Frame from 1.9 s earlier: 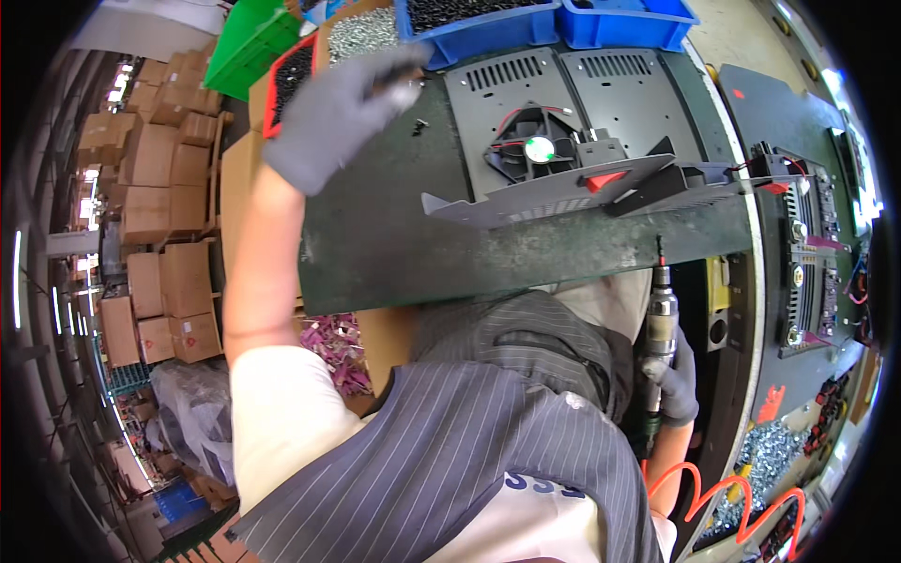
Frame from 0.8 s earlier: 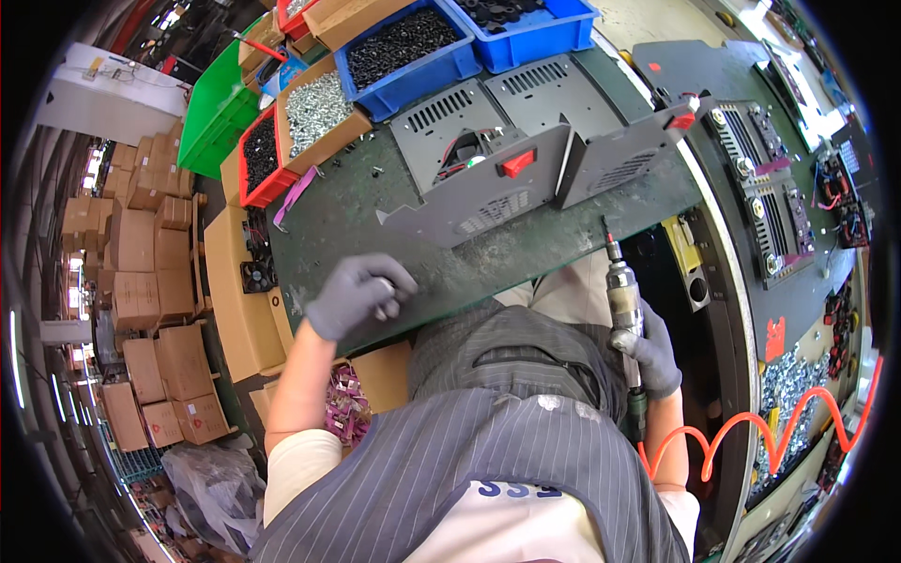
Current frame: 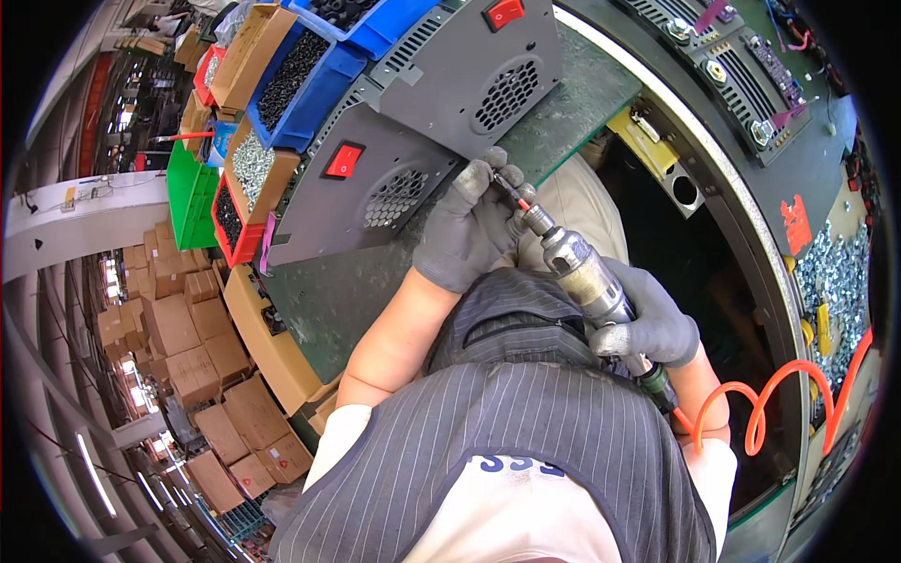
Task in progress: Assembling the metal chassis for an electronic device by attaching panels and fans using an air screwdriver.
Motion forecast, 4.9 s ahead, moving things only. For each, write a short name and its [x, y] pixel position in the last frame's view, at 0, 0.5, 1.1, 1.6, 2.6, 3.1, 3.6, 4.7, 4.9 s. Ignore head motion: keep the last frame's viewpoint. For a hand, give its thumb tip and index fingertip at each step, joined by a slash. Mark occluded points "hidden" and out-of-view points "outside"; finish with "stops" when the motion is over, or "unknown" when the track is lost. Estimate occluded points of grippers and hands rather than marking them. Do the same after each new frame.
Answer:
air screwdriver: [587, 281] [573, 278] [590, 279] [596, 286] [561, 256] [555, 251] [550, 290] [600, 261] [616, 242]
small black screw: hidden hidden hidden hidden hidden hidden hidden [522, 143] [530, 111]
left hand: [468, 168]/[499, 155] [465, 165]/[491, 148] [463, 160]/[487, 143] [473, 170]/[494, 154] [317, 201]/[306, 188] [320, 200]/[315, 197] [386, 286]/[396, 266] [504, 247]/[501, 193] [414, 105]/[388, 19]
right hand: [599, 349]/[573, 277] [577, 345]/[569, 272] [603, 354]/[579, 271] [609, 356]/[581, 282] [565, 299]/[560, 253] [562, 291]/[553, 250] [562, 343]/[544, 282] [603, 336]/[586, 256] [617, 307]/[603, 235]

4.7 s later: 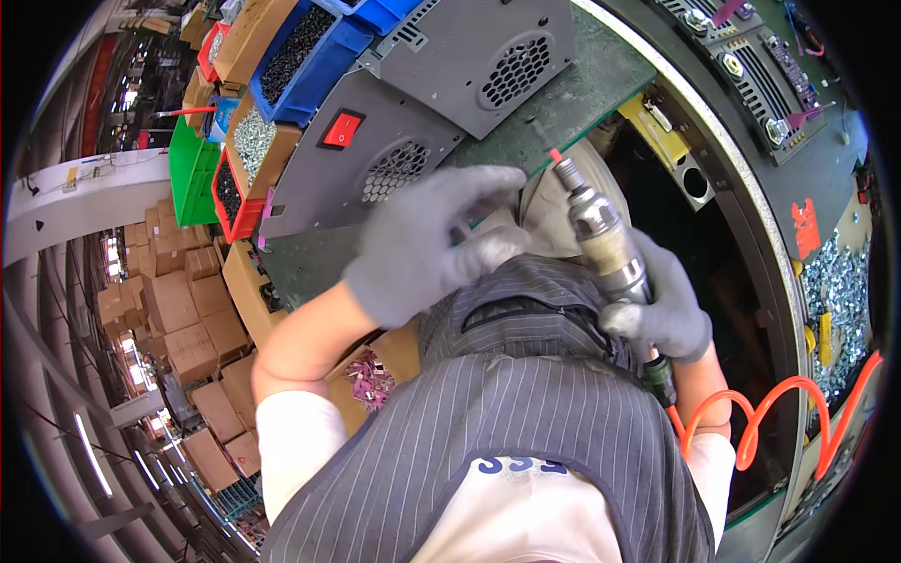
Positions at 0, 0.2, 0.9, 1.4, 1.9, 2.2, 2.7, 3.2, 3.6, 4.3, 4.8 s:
air screwdriver: [608, 249] [626, 230] [580, 210] [600, 234] [576, 256] [573, 257] [562, 260] [551, 295] [569, 297] [585, 224] [584, 214]
gray metal chassis panel with red switch: [486, 59] [486, 59] [513, 58] [521, 58] [521, 58] [521, 58] [521, 58] [521, 58] [521, 58] [531, 57] [517, 63]
small black screw: [532, 122] [542, 91] [476, 86] hidden hidden hidden hidden hidden [466, 80] stops
small black screw: hidden hidden hidden hidden hidden hidden hidden [432, 217] [472, 191] [509, 126] hidden
left hand: [510, 228]/[510, 171] [421, 73]/outside [451, 94]/[435, 71] [261, 69]/[281, 39] [300, 178]/[299, 172] [308, 182]/[308, 182] [357, 253]/[363, 243] [411, 220]/[431, 207] [452, 193]/[478, 180] [459, 57]/[444, 34] [420, 23]/[446, 37]
right hand: [608, 327]/[594, 243] [625, 298]/[612, 223] [588, 283]/[570, 214] [599, 298]/[590, 224] [572, 306]/[573, 244] [570, 303]/[567, 250] [560, 307]/[559, 252] [561, 355]/[543, 286] [570, 361]/[556, 278] [578, 280]/[582, 216] [581, 272]/[581, 213]

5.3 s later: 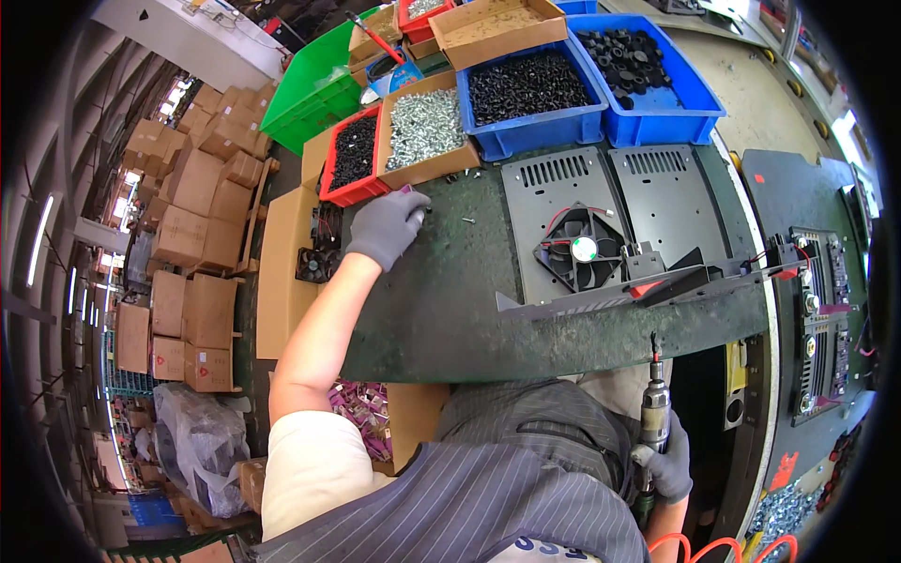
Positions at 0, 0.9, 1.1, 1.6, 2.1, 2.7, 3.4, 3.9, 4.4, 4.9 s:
air screwdriver: [655, 419] [644, 430] [629, 464] [649, 455] [667, 448] [714, 392] [675, 416] [675, 412] [672, 418] [574, 411]
gray metal chassis panel with red switch: [580, 281] [580, 281] [580, 281] [580, 281] [580, 281] [580, 281] [579, 277] [614, 280] stops
gray metal chassis panel with red switch: [690, 256] [690, 256] [690, 256] [690, 256] [690, 256] [710, 263] [709, 255] stops
small black screw: hidden hidden [615, 349] [652, 346] [659, 345] [712, 291] hidden hidden hidden hidden
left hand: [422, 213]/[424, 203] [523, 362]/[541, 355] [604, 340]/[624, 340] [644, 335]/[663, 337] [661, 377]/[670, 352] [736, 294]/[717, 269] [505, 296]/[504, 267] [501, 240]/[505, 220] [458, 186]/[455, 182] [479, 257]/[497, 255]
right hand: [637, 455]/[651, 411] [624, 474]/[636, 424] [609, 511]/[626, 444] [627, 502]/[644, 440] [647, 491]/[667, 432] [695, 430]/[712, 384] [657, 446]/[671, 405] [655, 437]/[671, 404] [656, 438]/[672, 408] [555, 463]/[570, 393]

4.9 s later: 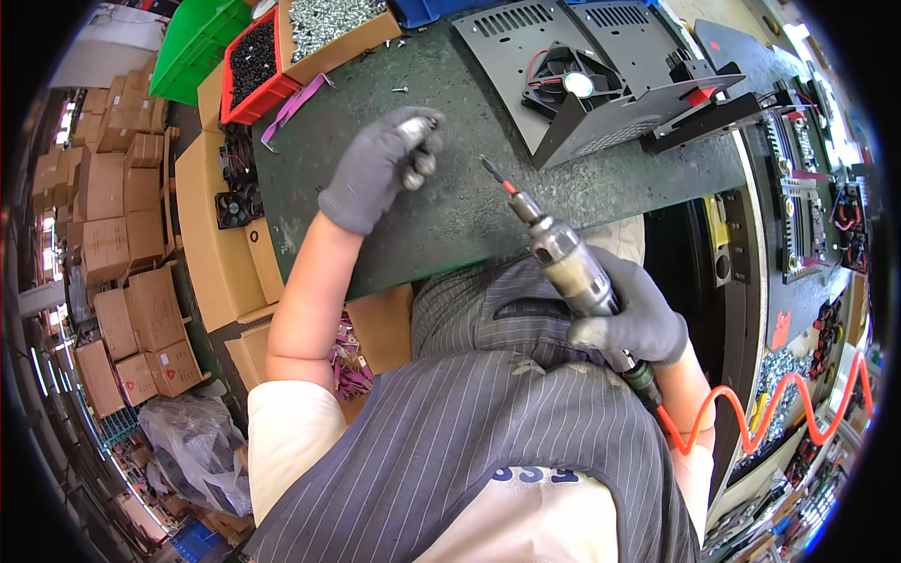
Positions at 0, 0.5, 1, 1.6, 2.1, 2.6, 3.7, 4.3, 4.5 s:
air screwdriver: [576, 277] [571, 280] [621, 308] [697, 298] [715, 283] [722, 312] [724, 304] [715, 250] [709, 260]
gray metal chassis panel with red switch: [605, 115] [605, 115] [605, 115] [605, 115] [605, 115] [605, 115] [605, 115] [615, 132] [616, 111]
black cooling fan: [577, 84] [577, 84] [577, 84] [558, 46] [607, 148] [624, 136] [637, 141] [606, 129] [592, 113]
small black screw: [434, 124] [480, 159] [564, 193] [674, 167] hidden hidden hidden hidden hidden
left hand: [419, 122]/[439, 119] [468, 156]/[486, 159] [478, 118]/[490, 94] [523, 56]/[534, 41] [619, 113]/[614, 125] [635, 98]/[623, 118] [644, 102]/[627, 119] [636, 102]/[626, 110] [628, 62]/[613, 83]
right hand: [574, 343]/[563, 258] [568, 347]/[560, 264] [622, 364]/[606, 289] [695, 350]/[681, 288] [713, 336]/[699, 279] [718, 359]/[701, 299] [723, 336]/[707, 282] [713, 311]/[697, 242] [709, 317]/[687, 258]

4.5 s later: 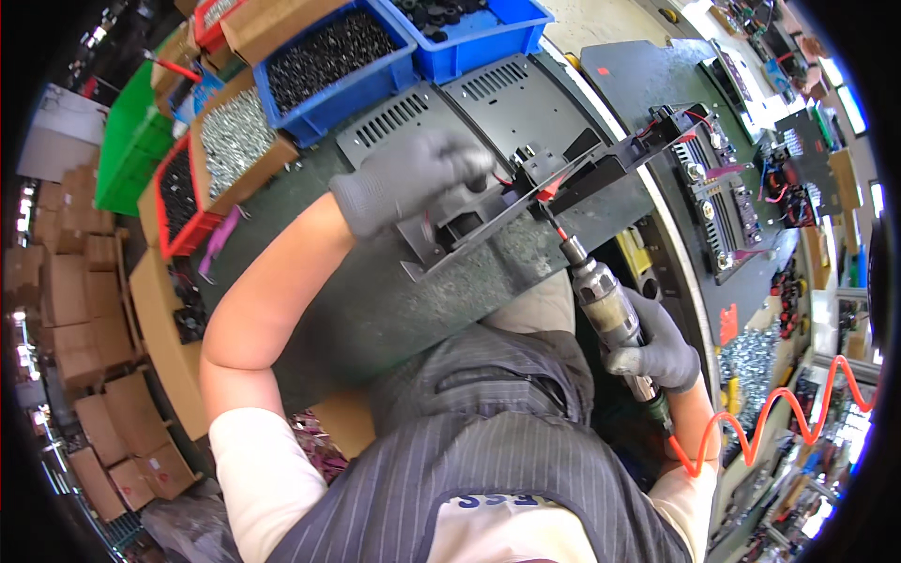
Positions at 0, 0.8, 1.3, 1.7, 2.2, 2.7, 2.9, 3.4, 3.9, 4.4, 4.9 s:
air screwdriver: [610, 311] [542, 327] [535, 339] [504, 384] [532, 384] [539, 362] [531, 358] [529, 357] [537, 357] [521, 350] [511, 346]
gray metal chassis panel with red switch: [472, 222] [472, 222] [472, 222] [472, 222] [472, 222] [447, 188] [456, 191] [465, 200] [467, 211] stops
small black screw: [341, 235] [341, 235] [351, 237] [409, 300] [457, 295] [472, 256] [458, 248] [459, 247] hidden hidden hidden
left hand: [489, 151]/[483, 170] [316, 252]/[315, 230] [347, 240]/[354, 229] [397, 297]/[424, 293] [441, 315]/[433, 290] [436, 256]/[418, 224] [438, 251]/[428, 231] [446, 258]/[439, 246] [328, 226]/[333, 183] [276, 186]/[274, 170] [273, 176]/[272, 174]
right hand: [612, 370]/[593, 310] [548, 367]/[533, 322] [539, 374]/[527, 335] [516, 445]/[492, 377] [547, 440]/[511, 375] [553, 414]/[520, 352] [543, 415]/[513, 354] [537, 416]/[511, 347] [541, 407]/[524, 352] [521, 390]/[514, 344] [514, 386]/[503, 342]

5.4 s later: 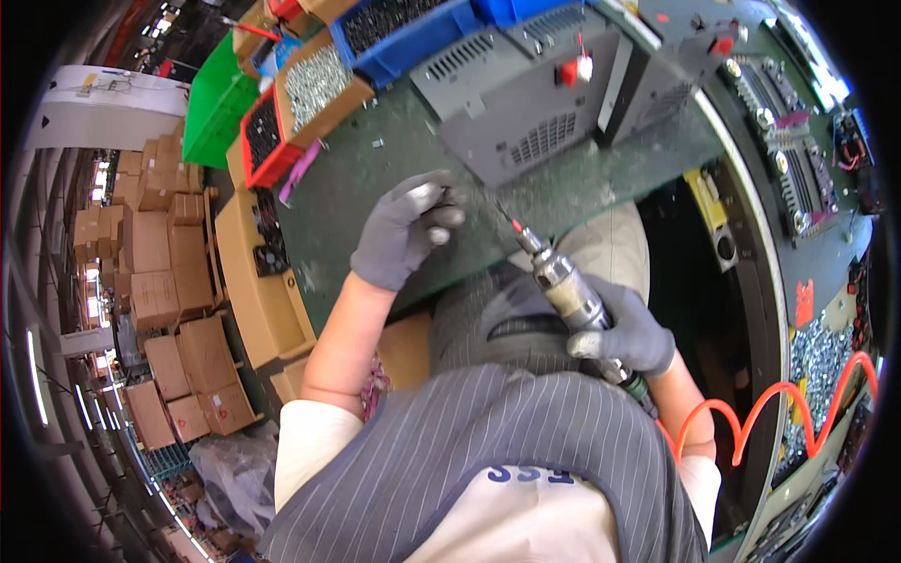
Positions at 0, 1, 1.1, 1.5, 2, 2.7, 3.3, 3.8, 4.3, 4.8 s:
air screwdriver: [570, 297] [589, 314] [581, 308] [581, 306] [577, 307] [572, 287] [567, 292] [567, 310] [580, 326] [578, 322]
small black screw: [446, 189] [502, 226] [506, 213] [497, 216] [488, 213] hidden hidden hidden hidden hidden
left hand: [424, 186]/[444, 178] [491, 214]/[513, 207] [493, 205]/[511, 203] [482, 201]/[506, 203] [468, 202]/[495, 215] [351, 132]/[349, 115] [403, 164]/[410, 161] [466, 222]/[490, 207] [519, 257]/[537, 246] [468, 219]/[483, 189]
right hand: [576, 353]/[561, 291] [616, 368]/[562, 301] [585, 360]/[571, 289] [601, 358]/[559, 292] [582, 363]/[561, 289] [574, 330]/[566, 287] [575, 337]/[560, 285] [578, 370]/[553, 292] [595, 383]/[563, 304] [591, 380]/[566, 311]

